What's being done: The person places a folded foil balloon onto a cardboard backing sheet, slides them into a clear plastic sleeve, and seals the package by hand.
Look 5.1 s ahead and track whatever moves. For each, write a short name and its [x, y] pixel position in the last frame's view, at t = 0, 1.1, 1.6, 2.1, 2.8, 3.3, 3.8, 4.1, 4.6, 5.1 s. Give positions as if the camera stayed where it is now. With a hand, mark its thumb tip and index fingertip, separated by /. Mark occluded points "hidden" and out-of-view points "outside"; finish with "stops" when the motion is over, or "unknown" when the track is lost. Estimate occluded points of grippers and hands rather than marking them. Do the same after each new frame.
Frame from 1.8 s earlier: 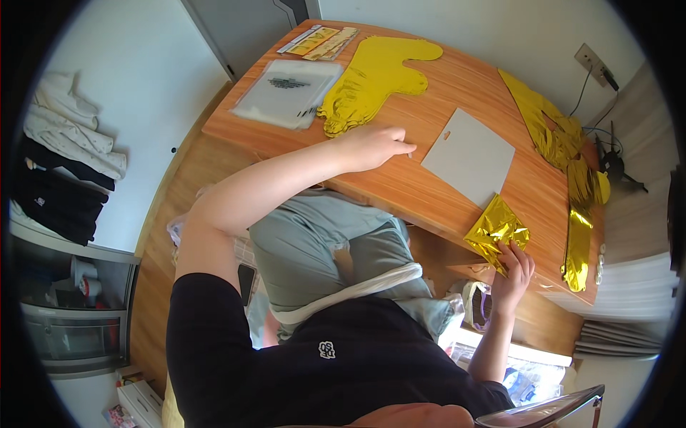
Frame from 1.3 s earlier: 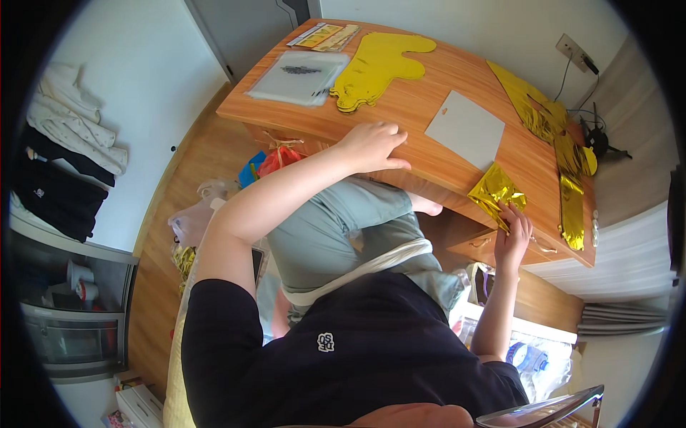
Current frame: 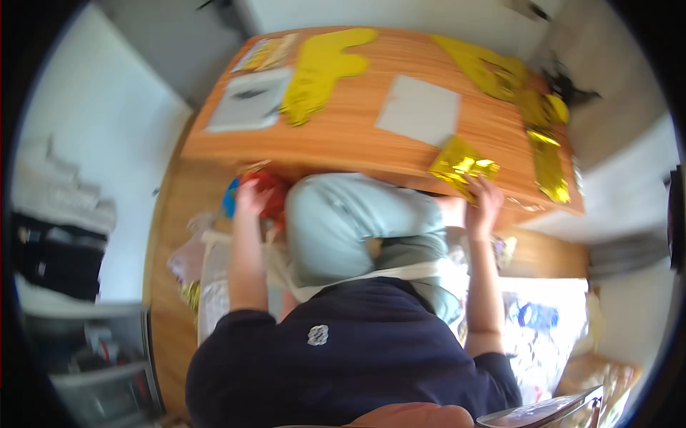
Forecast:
grey cardboard backing sheet: [419, 110] [419, 110] [419, 110] [419, 110] [419, 110] [419, 110] [419, 110] [419, 110] [417, 151] [421, 164]
folded gold foil balloon: [463, 168] [450, 169] [451, 168] [457, 166] [447, 182] [448, 175] [464, 151] [474, 132] [454, 136] [440, 149]
small white ribbon roll: [579, 185] [579, 185] [579, 185] [579, 185] [579, 185] [574, 178] [410, 115] [426, 111] hidden hidden
left hand: [256, 180]/[258, 173] [495, 124]/[500, 124] [220, 156]/[216, 150] [248, 191]/[249, 181] [559, 198]/[570, 196] [569, 178]/[569, 174] [406, 120]/[404, 116] [428, 113]/[431, 105] [413, 133]/[418, 96] [423, 136]/[429, 102]
right hand: [467, 190]/[468, 182] [449, 197]/[452, 190] [458, 194]/[458, 192] [464, 186]/[464, 187] [450, 191]/[452, 185] [450, 192]/[451, 184] [479, 173]/[480, 158] [495, 132]/[495, 131] [471, 124]/[466, 126] [452, 138]/[448, 134]

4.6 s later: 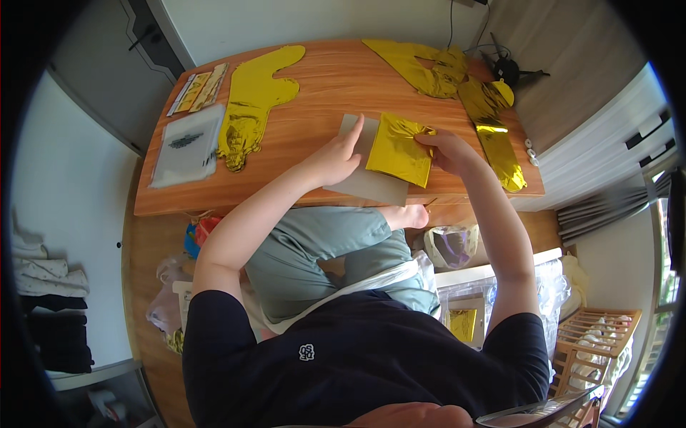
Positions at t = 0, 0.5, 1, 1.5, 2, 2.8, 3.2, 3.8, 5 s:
grey cardboard backing sheet: [364, 171] [371, 185] [369, 176] [366, 171] [370, 170] [370, 159] stops
folded gold foil balloon: [401, 149] [387, 167] [386, 155] [384, 157] [385, 162] [376, 162] [376, 164] [378, 163] [367, 159]
left hand: [357, 154]/[358, 115] [368, 158]/[370, 121] [377, 159]/[377, 121] [378, 163]/[377, 132] [380, 170]/[379, 137] [360, 180]/[372, 140] [351, 188]/[372, 141] [346, 193]/[371, 135] [358, 175]/[361, 146]
right hand: [417, 134]/[412, 136] [399, 152]/[394, 147] [393, 137]/[389, 136] [387, 143]/[394, 138] [399, 156]/[405, 137] [394, 187]/[395, 146] [396, 194]/[393, 148] [402, 195]/[398, 137] [353, 187]/[376, 137]

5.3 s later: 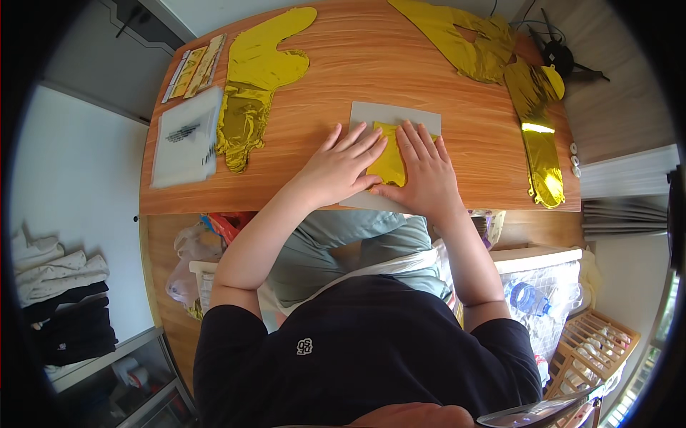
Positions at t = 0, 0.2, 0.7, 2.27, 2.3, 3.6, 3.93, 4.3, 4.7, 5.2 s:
grey cardboard backing sheet: [391, 156] [392, 156] hidden [388, 155] [389, 155] [389, 144] stops
folded gold foil balloon: [391, 154] [393, 155] hidden [391, 154] [392, 155] [388, 139] stops
clear plastic sleeve: hidden hidden hidden [187, 139] [182, 141] [282, 167] [294, 159] [280, 163] [288, 161] [297, 158]
left hand: [374, 179]/[383, 140] [375, 183]/[384, 140] [259, 332]/[354, 228] [165, 140]/[165, 139] [157, 138]/[158, 136] [345, 187]/[338, 135] [357, 173]/[355, 130] [334, 173]/[339, 142] [346, 172]/[350, 140] [345, 162]/[333, 127]

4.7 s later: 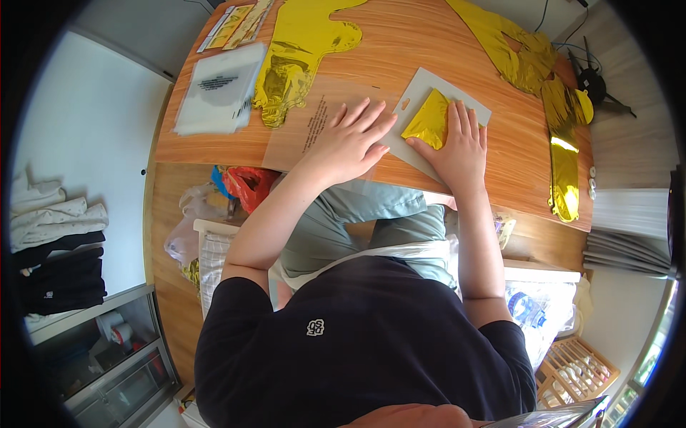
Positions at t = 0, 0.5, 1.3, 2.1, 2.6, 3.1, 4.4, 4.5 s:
grey cardboard backing sheet: [432, 125] [433, 125] [432, 124] [427, 145] [427, 152] [416, 151] [396, 148] [393, 147]
folded gold foil balloon: [431, 121] [431, 121] [431, 120] [425, 144] [424, 152] [413, 151] [400, 146] [398, 145]
clear plastic sleeve: [326, 126] [337, 124] [333, 129] [344, 131] [348, 132] [349, 133] [358, 141] [358, 141]
left hand: [383, 147]/[392, 117] [385, 137]/[378, 101] [367, 140]/[366, 112] [386, 131]/[374, 106] [394, 138]/[387, 110] [396, 141]/[388, 115] [392, 149]/[386, 108] [392, 149]/[389, 107]
right hand: [411, 139]/[457, 102] [410, 140]/[457, 102] [411, 139]/[457, 101] [406, 169]/[448, 121] [406, 178]/[438, 125] [408, 159]/[416, 126] [415, 150]/[426, 119] [413, 149]/[424, 118]

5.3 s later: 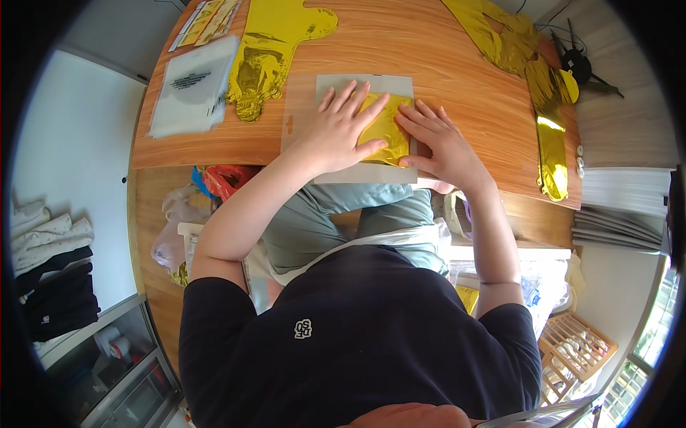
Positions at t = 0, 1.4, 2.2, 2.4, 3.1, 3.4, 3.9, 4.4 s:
right hand: [403, 163]/[399, 115] [402, 172]/[404, 156] [414, 172]/[404, 158] [413, 173]/[404, 160] [413, 175]/[407, 162] [423, 179]/[417, 162] [424, 182]/[416, 162] [424, 190]/[407, 172]

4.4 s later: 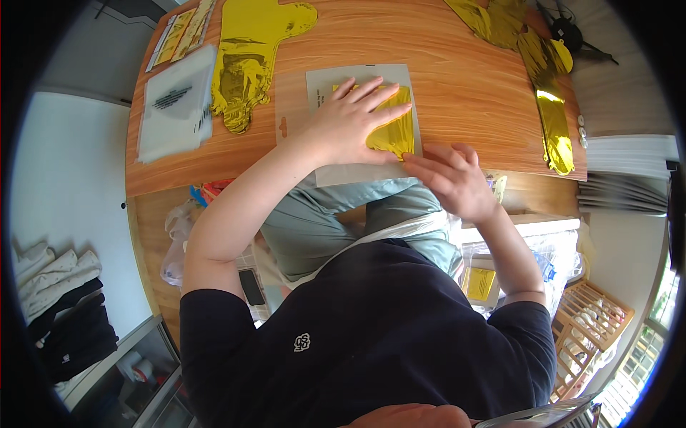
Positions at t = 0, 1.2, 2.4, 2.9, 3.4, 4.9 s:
grey cardboard backing sheet: [363, 125] [366, 121] [356, 133] [357, 130] [348, 131] [340, 133]
folded gold foil balloon: [383, 124] [370, 123] [359, 131] [362, 130] [356, 130] [351, 131]
right hand: [432, 179]/[413, 163] [358, 141]/[381, 88] [360, 124]/[375, 75] [369, 133]/[383, 88] [365, 128]/[377, 88] [392, 150]/[381, 120]

